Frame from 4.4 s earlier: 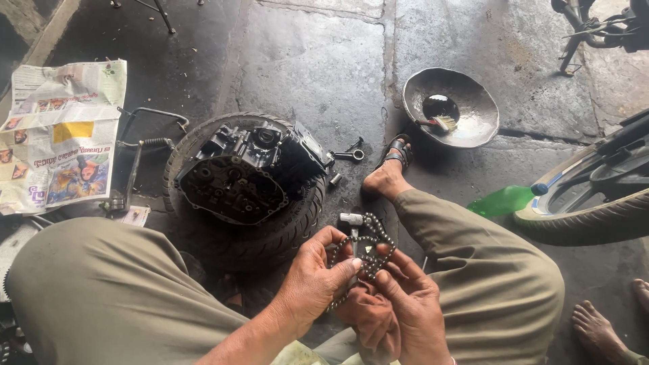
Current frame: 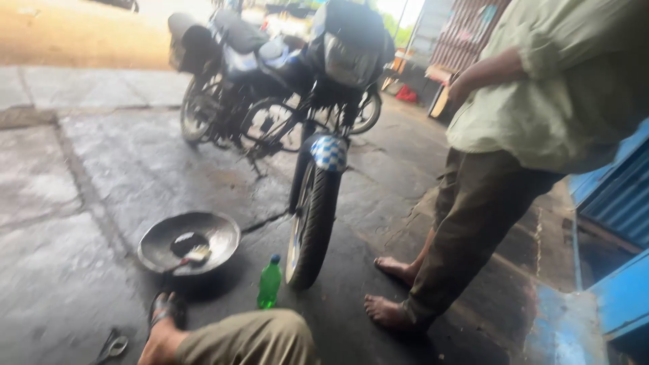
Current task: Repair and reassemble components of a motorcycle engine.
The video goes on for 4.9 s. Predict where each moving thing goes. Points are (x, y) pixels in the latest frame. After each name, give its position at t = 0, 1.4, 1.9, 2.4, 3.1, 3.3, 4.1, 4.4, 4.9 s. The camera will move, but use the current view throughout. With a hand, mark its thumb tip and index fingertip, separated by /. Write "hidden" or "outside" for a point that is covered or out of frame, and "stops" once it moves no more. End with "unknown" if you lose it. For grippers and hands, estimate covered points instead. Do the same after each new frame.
metal timing chain: hidden hidden outside (187, 322) (175, 321) (157, 324) (161, 320) (145, 327) (159, 321)

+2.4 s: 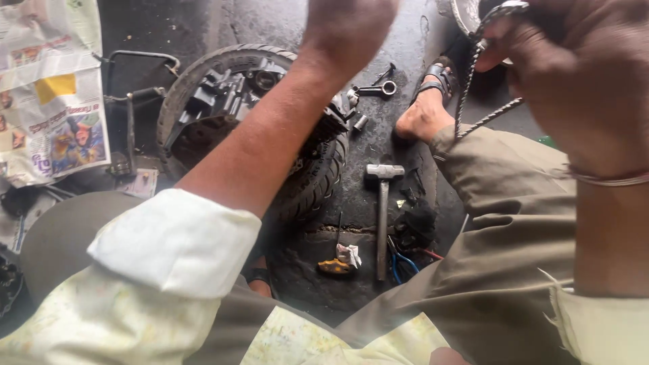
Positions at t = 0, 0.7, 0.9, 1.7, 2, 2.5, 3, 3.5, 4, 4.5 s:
metal timing chain: (477, 73) (445, 66) (425, 54) (414, 58) (397, 54) (404, 61) (395, 67) (397, 60) (374, 56) (396, 64)
left hand: outside/(383, 7) (344, 85)/(348, 82) (345, 90)/(372, 85) (347, 89)/(361, 87) (343, 103)/(365, 83) (339, 105)/(334, 102) (333, 100)/(346, 99) (338, 107)/(344, 102) (345, 110)/(342, 97) (347, 107)/(345, 103)
right hand: (504, 21)/(488, 30) outside/(474, 9) outside/(438, 3) (477, 5)/(456, 13) outside/(448, 15) outside outside/(450, 6) outside outside outside/(448, 2)

